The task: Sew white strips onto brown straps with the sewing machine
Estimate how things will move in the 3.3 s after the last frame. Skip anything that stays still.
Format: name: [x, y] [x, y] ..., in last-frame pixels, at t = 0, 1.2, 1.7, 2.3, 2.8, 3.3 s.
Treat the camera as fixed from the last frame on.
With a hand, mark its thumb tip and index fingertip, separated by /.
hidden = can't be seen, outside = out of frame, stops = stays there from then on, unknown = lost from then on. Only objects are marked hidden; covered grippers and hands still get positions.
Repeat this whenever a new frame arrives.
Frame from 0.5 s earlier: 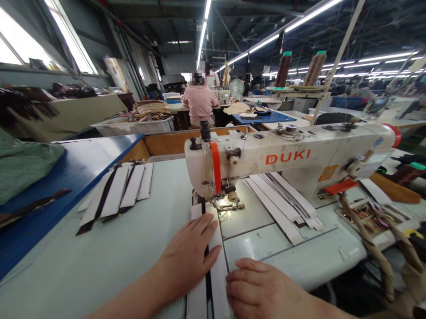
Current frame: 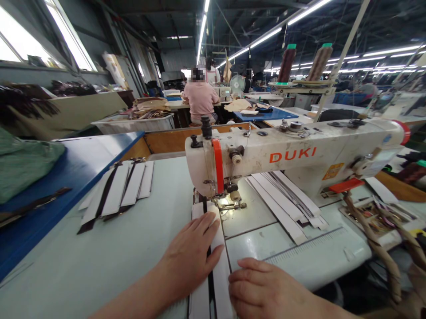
brown strap with white strips: [210, 261] [208, 261] [207, 253] [205, 219] [203, 199] [192, 190]
left hand: [217, 243]/[220, 222] outside/[233, 313] unknown
right hand: [237, 307]/[235, 309] [248, 318]/[234, 313] [238, 308]/[238, 309] [230, 257]/[230, 259] [222, 224]/[219, 221] [225, 221]/[223, 225]

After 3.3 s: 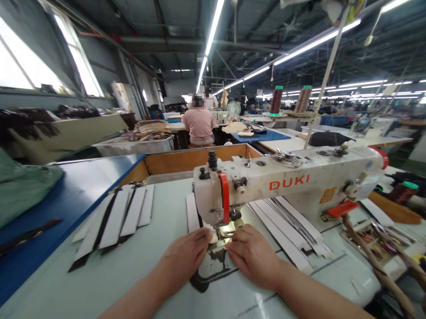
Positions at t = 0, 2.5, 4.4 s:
brown strap with white strips: [198, 215] [97, 224] [97, 224]
brown zipper strap: hidden outside [201, 285]
left hand: [205, 246]/[215, 240] outside [190, 227]/[189, 221]
right hand: [231, 249]/[229, 254] [210, 318]/[199, 308] [298, 237]/[295, 232]

